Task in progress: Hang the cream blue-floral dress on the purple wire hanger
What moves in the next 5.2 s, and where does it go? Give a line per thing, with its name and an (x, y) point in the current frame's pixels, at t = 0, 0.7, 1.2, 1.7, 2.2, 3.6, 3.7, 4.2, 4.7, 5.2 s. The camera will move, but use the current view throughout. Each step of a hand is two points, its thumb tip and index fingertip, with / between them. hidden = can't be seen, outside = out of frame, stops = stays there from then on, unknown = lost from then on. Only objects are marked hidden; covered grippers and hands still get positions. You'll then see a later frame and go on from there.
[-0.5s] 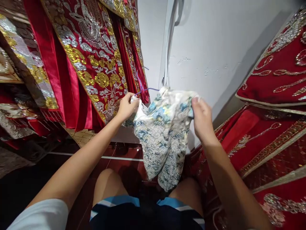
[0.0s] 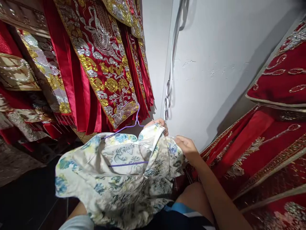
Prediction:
cream blue-floral dress: (123, 176) (164, 143) (164, 142) (162, 140) (169, 139) (166, 139) (169, 142) (172, 180) (174, 168) (163, 147)
purple wire hanger: (130, 144) (168, 108) (173, 110) stops
left hand: (160, 122)/(163, 125) (156, 145)/(151, 139) (165, 161)/(161, 152) (163, 159)/(158, 153) (174, 159)/(174, 164) (131, 128)/(132, 127) (136, 137)/(139, 137) (176, 155)/(177, 160) (166, 168)/(164, 171) (140, 139)/(131, 144)
right hand: (175, 137)/(174, 143) (204, 118)/(201, 119) (167, 155)/(172, 167) (172, 160)/(172, 169) (176, 152)/(174, 157) (172, 154)/(172, 162) (176, 158)/(176, 167) (169, 169)/(170, 160) (180, 146)/(180, 149) (176, 119)/(177, 123)

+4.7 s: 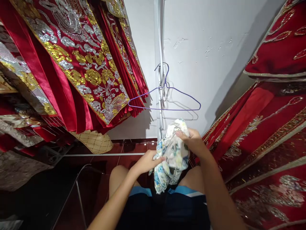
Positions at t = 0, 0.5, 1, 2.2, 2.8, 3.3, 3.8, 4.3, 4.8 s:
cream blue-floral dress: (171, 156) (160, 138) (164, 132) (170, 130) (149, 155) (154, 142) (158, 131) (156, 133) (154, 133)
purple wire hanger: (165, 97) (165, 97) (171, 95) (164, 93) (145, 99) (150, 98) (158, 98) stops
left hand: (164, 157)/(163, 160) (136, 132)/(128, 138) (137, 112)/(136, 114) (135, 101)/(138, 99) (152, 96)/(153, 101) unknown
right hand: (175, 135)/(176, 137) (171, 108)/(173, 112) (184, 112)/(188, 118) (220, 105)/(207, 105) outside/(172, 167) (180, 183)/(161, 187) (169, 143)/(170, 145) (161, 146)/(161, 152) (164, 153)/(163, 159)

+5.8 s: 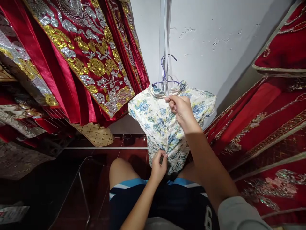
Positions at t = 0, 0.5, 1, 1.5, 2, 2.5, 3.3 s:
cream blue-floral dress: (168, 125) (161, 118) (163, 118) (169, 125) (174, 149) (176, 161) (162, 127)
left hand: (166, 155)/(167, 158) (165, 133)/(168, 130) (135, 81)/(139, 85) (135, 127)/(136, 126) (164, 136)/(166, 140) (163, 159)/(156, 160) (137, 108)/(137, 112)
right hand: (168, 95)/(167, 100) (169, 96)/(167, 100) (164, 114)/(165, 118) (175, 138)/(175, 144) (167, 157)/(168, 147) (180, 137)/(185, 137) (180, 106)/(187, 111)

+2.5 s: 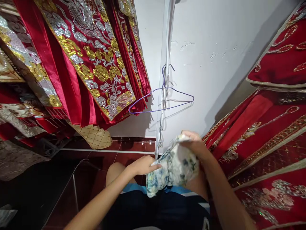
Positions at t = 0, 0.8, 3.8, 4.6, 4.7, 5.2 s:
cream blue-floral dress: (173, 166) (161, 131) (165, 124) (154, 125) (153, 126) (160, 128)
purple wire hanger: (163, 98) (169, 97) (178, 84) (168, 94) stops
left hand: (161, 164)/(154, 164) (137, 112)/(138, 115) (137, 122)/(147, 121) (167, 151)/(164, 143) (166, 152)/(162, 143) (152, 145)/(141, 140)
right hand: (178, 142)/(183, 143) (179, 112)/(186, 117) (215, 106)/(212, 116) (167, 145)/(167, 150) (167, 143)/(168, 147) (169, 145)/(170, 154)

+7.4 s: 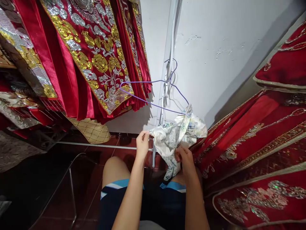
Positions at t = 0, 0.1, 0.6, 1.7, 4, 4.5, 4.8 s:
cream blue-floral dress: (176, 137) (173, 146) (168, 167) (159, 130) hidden hidden hidden
purple wire hanger: (160, 93) (160, 93) (160, 93) (177, 90) hidden hidden hidden
left hand: (150, 131)/(151, 135) (153, 134)/(155, 137) (170, 151)/(170, 156) (134, 107)/(133, 114) unknown
right hand: (175, 149)/(179, 156) (171, 157)/(175, 160) (169, 159)/(170, 153) (189, 113)/(191, 116) (164, 204)/(165, 167) (176, 167)/(166, 164) (174, 154)/(168, 153)

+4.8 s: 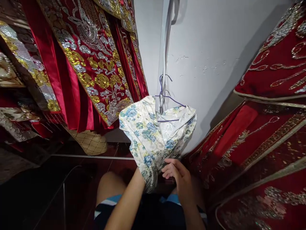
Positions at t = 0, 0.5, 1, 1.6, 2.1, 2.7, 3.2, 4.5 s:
cream blue-floral dress: hidden (153, 136) (155, 137) (165, 133) (160, 134) (161, 134) (162, 134) (160, 133)
right hand: (170, 163)/(164, 162) (157, 151)/(165, 160) (164, 154)/(163, 165) (162, 157)/(159, 166) (168, 129)/(165, 134) (164, 120)/(162, 126) (165, 116)/(163, 122) (164, 116)/(163, 123)

